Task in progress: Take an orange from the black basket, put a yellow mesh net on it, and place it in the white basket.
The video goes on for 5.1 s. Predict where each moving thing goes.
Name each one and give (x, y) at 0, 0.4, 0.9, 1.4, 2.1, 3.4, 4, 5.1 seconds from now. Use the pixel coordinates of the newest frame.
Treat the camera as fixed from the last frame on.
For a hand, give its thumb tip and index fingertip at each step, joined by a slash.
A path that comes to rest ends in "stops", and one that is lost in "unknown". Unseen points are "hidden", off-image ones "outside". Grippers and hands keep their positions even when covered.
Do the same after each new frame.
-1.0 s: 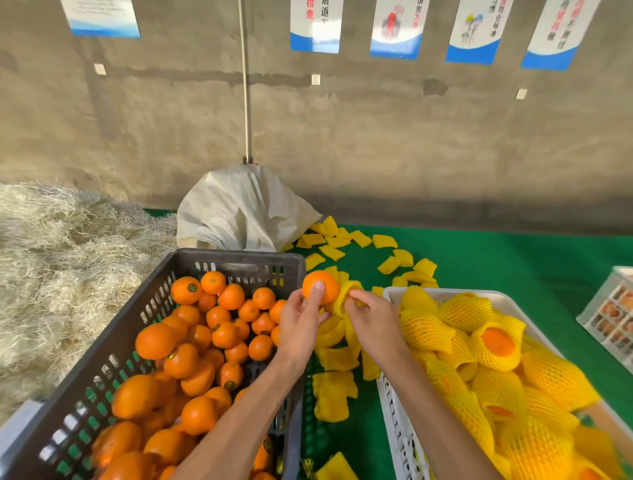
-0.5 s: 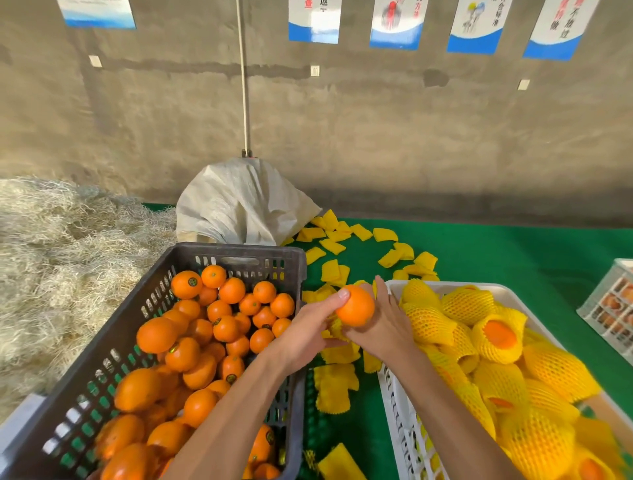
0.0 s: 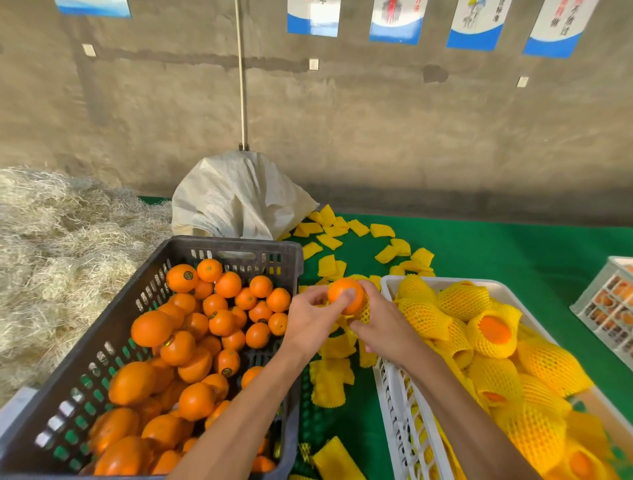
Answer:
orange: (346, 295) (337, 294) (337, 288) (422, 297) (468, 337) stops
yellow mesh net: (360, 303) (336, 280) (338, 284) (416, 295) (465, 342) stops
orange: (251, 376) (251, 376) (251, 376) (255, 375) (257, 374) (306, 277) (300, 285) (292, 286)
yellow mesh net: (327, 386) (327, 386) (327, 386) (327, 386) (327, 386) (334, 292) (324, 289) (328, 298)
left hand: (352, 288)/(346, 299) (353, 300)/(336, 283) (336, 298)/(324, 273) (350, 290)/(346, 277) (269, 370)/(260, 364) (320, 280)/(299, 267) (330, 292)/(300, 268) (317, 286)/(304, 276)
right hand: (350, 319)/(352, 282) (347, 313)/(346, 272) (340, 318)/(349, 269) (407, 309)/(420, 277) (341, 347)/(329, 330) (337, 290)/(337, 285) (326, 299)/(332, 281) (345, 296)/(332, 296)

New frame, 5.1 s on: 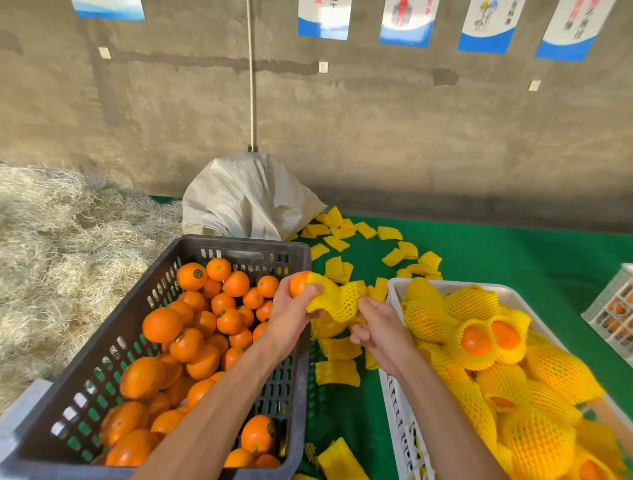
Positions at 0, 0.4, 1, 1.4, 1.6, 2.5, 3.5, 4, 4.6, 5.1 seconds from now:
orange: (302, 285) (310, 290) (322, 295) (315, 280) (318, 276) (335, 297) (352, 304) (364, 304) (361, 300) (376, 303)
yellow mesh net: (336, 298) (337, 301) (336, 306) (345, 297) (350, 293) (344, 304) (353, 303) (365, 303) (363, 300) (382, 306)
left hand: (325, 286)/(312, 277) (324, 291)/(321, 274) (314, 283)/(329, 275) (319, 275)/(313, 272) (314, 271)/(315, 269) (325, 282)/(335, 290) (332, 293)/(335, 268) (337, 292)/(347, 308) (359, 319)/(353, 285) (381, 316)/(372, 295)
right hand: (353, 297)/(340, 297) (353, 307)/(340, 310) (347, 315)/(335, 315) (347, 309)/(341, 296) (348, 310)/(345, 294) (328, 311)/(331, 291) (346, 315)/(346, 306) (357, 327)/(357, 316) (384, 308)/(367, 313) (418, 290)/(393, 324)

